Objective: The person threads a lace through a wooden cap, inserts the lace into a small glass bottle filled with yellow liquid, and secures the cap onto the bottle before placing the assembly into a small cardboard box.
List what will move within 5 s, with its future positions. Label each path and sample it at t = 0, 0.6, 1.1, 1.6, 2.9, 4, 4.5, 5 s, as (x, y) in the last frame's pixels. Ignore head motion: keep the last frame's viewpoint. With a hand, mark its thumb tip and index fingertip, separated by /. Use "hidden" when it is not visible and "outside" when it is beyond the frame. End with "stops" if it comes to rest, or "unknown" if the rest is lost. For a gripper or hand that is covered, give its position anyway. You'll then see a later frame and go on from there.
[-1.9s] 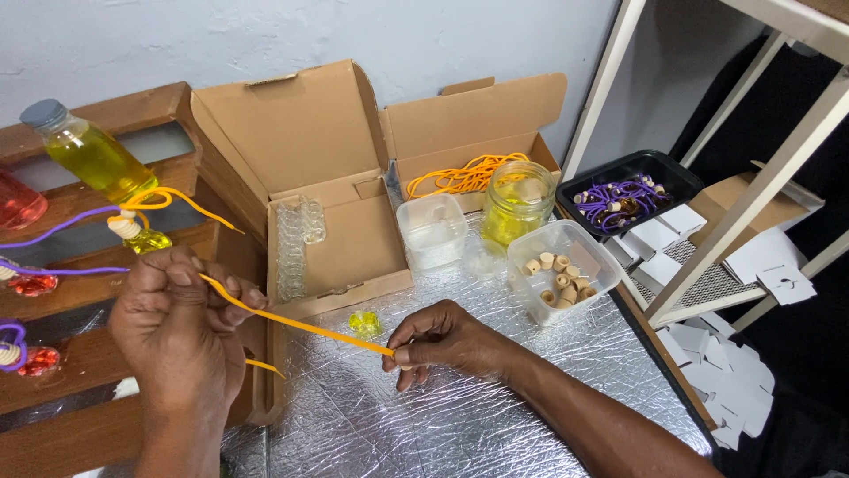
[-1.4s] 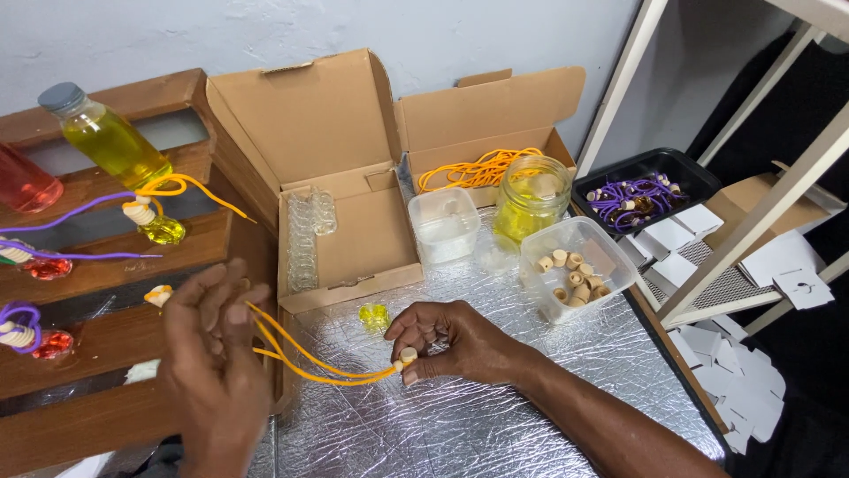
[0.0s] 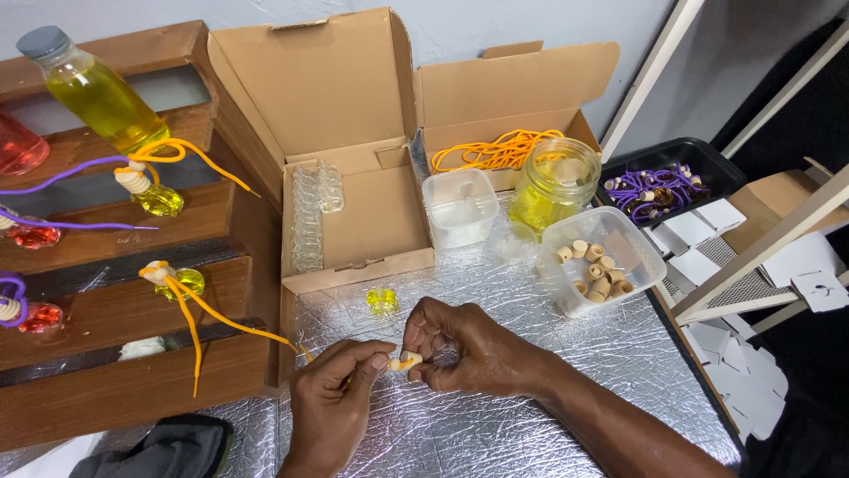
orange lace: (402, 362) (372, 364) (414, 355) (370, 367) (390, 311) (455, 284) (453, 296) (443, 308)
wooden cap: (410, 358) (414, 364) (410, 364) (410, 367) (462, 297) (480, 251) (443, 302) (432, 313)
small glass bottle of yellow liquid: (382, 300) (382, 300) (382, 300) (382, 300) (382, 300) (435, 306) (435, 315) (428, 319)
left hand: (383, 359)/(392, 352) (403, 369)/(393, 365) (393, 364)/(402, 361) (394, 364)/(391, 369) (363, 366)/(358, 344) (447, 322)/(443, 301) (451, 330)/(451, 304) (447, 332)/(445, 302)
right hand: (415, 378)/(408, 350) (428, 379)/(408, 354) (403, 373)/(401, 361) (402, 377)/(397, 373) (464, 280)/(441, 285) (480, 264)/(471, 240) (453, 304)/(426, 293) (441, 317)/(421, 306)

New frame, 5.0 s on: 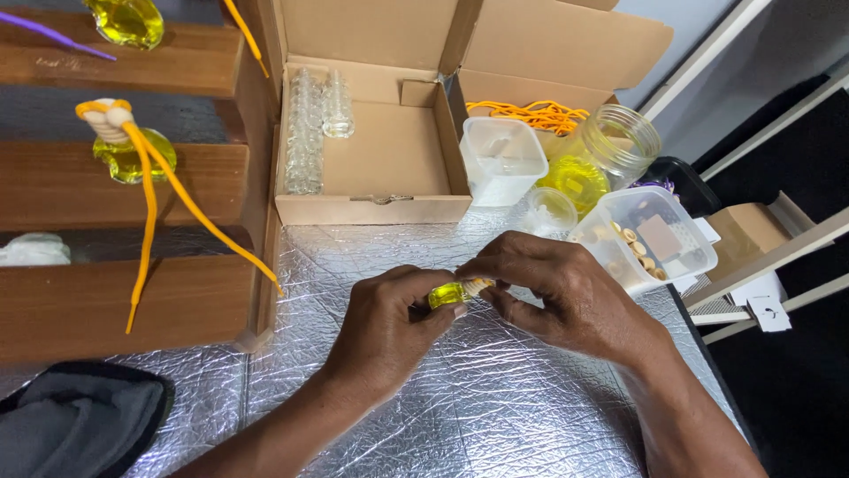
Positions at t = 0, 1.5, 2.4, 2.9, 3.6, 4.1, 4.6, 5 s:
orange lace: (487, 281) (511, 336) (485, 336) (500, 289) (503, 284) (492, 295) (491, 264) (487, 247)
wooden cap: (474, 285) (476, 287) (473, 287) (474, 287) (479, 283) (475, 298) (468, 271) (464, 262)
small glass bottle of yellow liquid: (447, 295) (453, 296) (450, 296) (451, 295) (457, 287) (456, 297) (448, 281) (441, 276)
left hand: (463, 311)/(464, 280) (464, 310)/(459, 305) (459, 307)/(459, 301) (464, 307)/(454, 307) (455, 303)/(462, 281) (457, 309)/(463, 288) (462, 289)/(461, 276) (455, 288)/(462, 276)
right hand: (486, 289)/(461, 277) (476, 297)/(475, 283) (474, 298)/(473, 280) (471, 295)/(477, 288) (473, 297)/(488, 295) (473, 290)/(497, 303) (477, 282)/(490, 290) (521, 246)/(517, 213)

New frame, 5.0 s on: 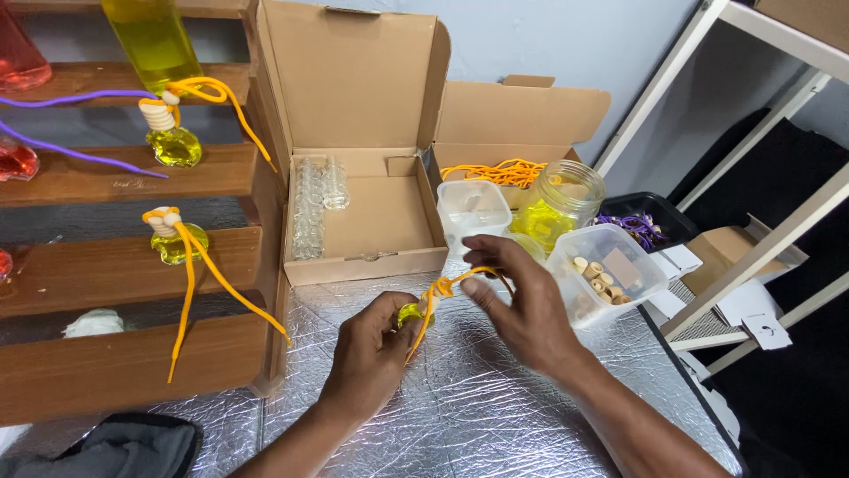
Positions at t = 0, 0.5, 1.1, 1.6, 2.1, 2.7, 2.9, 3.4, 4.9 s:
orange lace: (443, 287) (473, 273) (462, 303) (474, 322) (468, 326) (470, 322) (475, 317) hidden hidden
wooden cap: (428, 301) (427, 302) (428, 311) (432, 330) hidden hidden hidden hidden (437, 304)
small glass bottle of yellow liquid: (410, 316) (412, 317) (417, 329) (425, 361) (415, 355) (404, 347) (410, 335) (424, 362) (426, 317)
left hand: (422, 326)/(429, 314) (419, 323)/(426, 307) (416, 319)/(434, 319) (434, 331)/(432, 363) (459, 341)/(466, 348) (435, 332)/(428, 356) (435, 323)/(441, 332) (439, 327)/(449, 338) (437, 322)/(441, 302)
right hand: (465, 283)/(463, 255) (474, 277)/(462, 268) (454, 311)/(448, 287) (448, 326)/(438, 326) (446, 332)/(451, 338) (445, 324)/(450, 336) (448, 320)/(453, 332) (456, 318)/(450, 318) (452, 305)/(459, 307)

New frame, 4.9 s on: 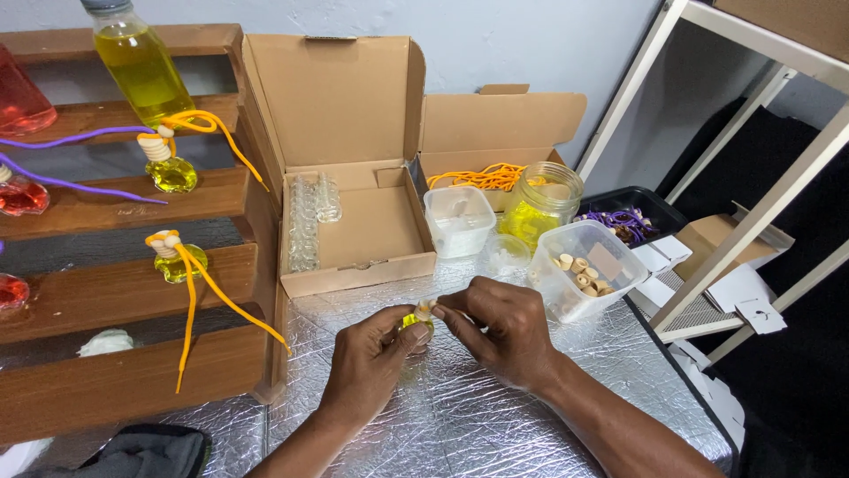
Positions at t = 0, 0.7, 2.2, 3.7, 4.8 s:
orange lace: hidden (406, 336) (411, 355) stops
wooden cap: (423, 312) (396, 300) (409, 281) (401, 261) (401, 261)
small glass bottle of yellow liquid: (415, 325) (393, 316) (404, 294) (394, 278) (394, 278)
left hand: (425, 329)/(430, 310) (393, 314)/(394, 303) (382, 303)/(384, 275) unknown
right hand: (436, 312)/(443, 314) (414, 358)/(424, 361) (424, 296)/(418, 283) (436, 285)/(421, 276) (434, 285)/(420, 279)

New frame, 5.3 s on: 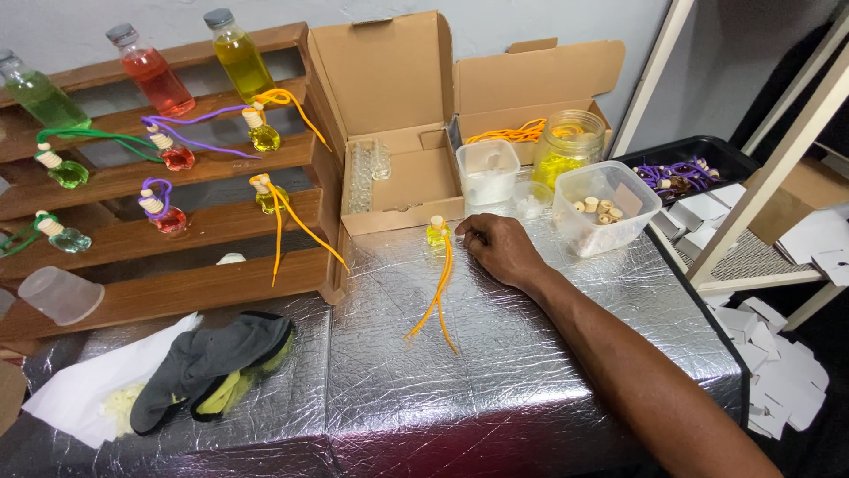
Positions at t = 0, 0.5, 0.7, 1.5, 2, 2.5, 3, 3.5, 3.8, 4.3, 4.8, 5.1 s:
small folding cardboard box: hidden (194, 431) (390, 316) (466, 249) (466, 260) (469, 266) (462, 267) (457, 270) (456, 266) (466, 262) (447, 277) (452, 278)
right hand: (473, 239)/(460, 235) (487, 211)/(472, 201) (477, 203)/(464, 205) (473, 206)/(481, 166) (493, 188)/(483, 217) (487, 189)/(476, 183) (472, 193)/(463, 193) (465, 204)/(452, 200) (478, 190)/(467, 181) (479, 193)/(469, 199) (453, 216)/(448, 205) (457, 216)/(452, 214)

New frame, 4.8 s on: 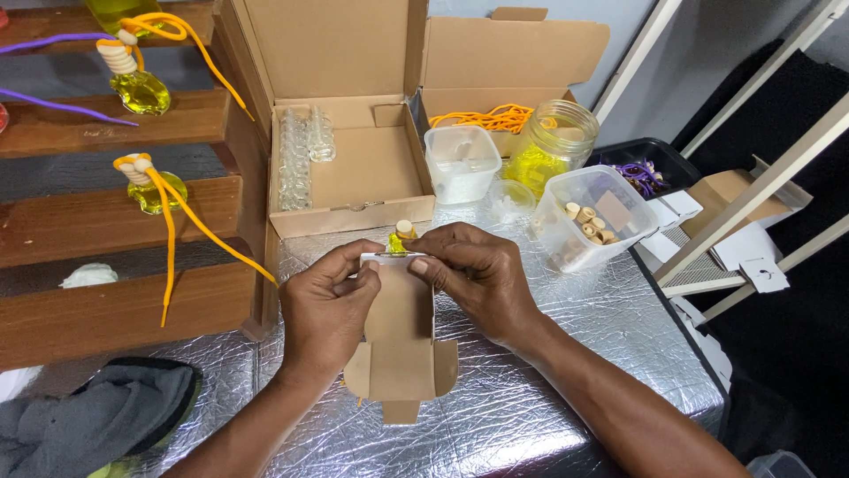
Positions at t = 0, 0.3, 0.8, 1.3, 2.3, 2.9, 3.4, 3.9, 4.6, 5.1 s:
small folding cardboard box: (401, 332) (408, 336) (427, 331) (414, 322) (422, 309) (395, 280) (403, 288) (405, 276) (404, 263) (416, 258)
left hand: (369, 272)/(377, 249) (374, 275)/(387, 253) (387, 270)/(394, 246) (371, 251)/(377, 230) (377, 256)/(379, 236) (338, 231)/(342, 211) (350, 238)/(351, 217) (346, 233)/(346, 211) (382, 268)/(376, 232) (375, 268)/(383, 244)
right hand: (413, 258)/(406, 242) (418, 256)/(411, 253) (423, 246)/(419, 249) (435, 328)/(416, 207) (408, 304)/(398, 218) (501, 371)/(470, 338) unknown

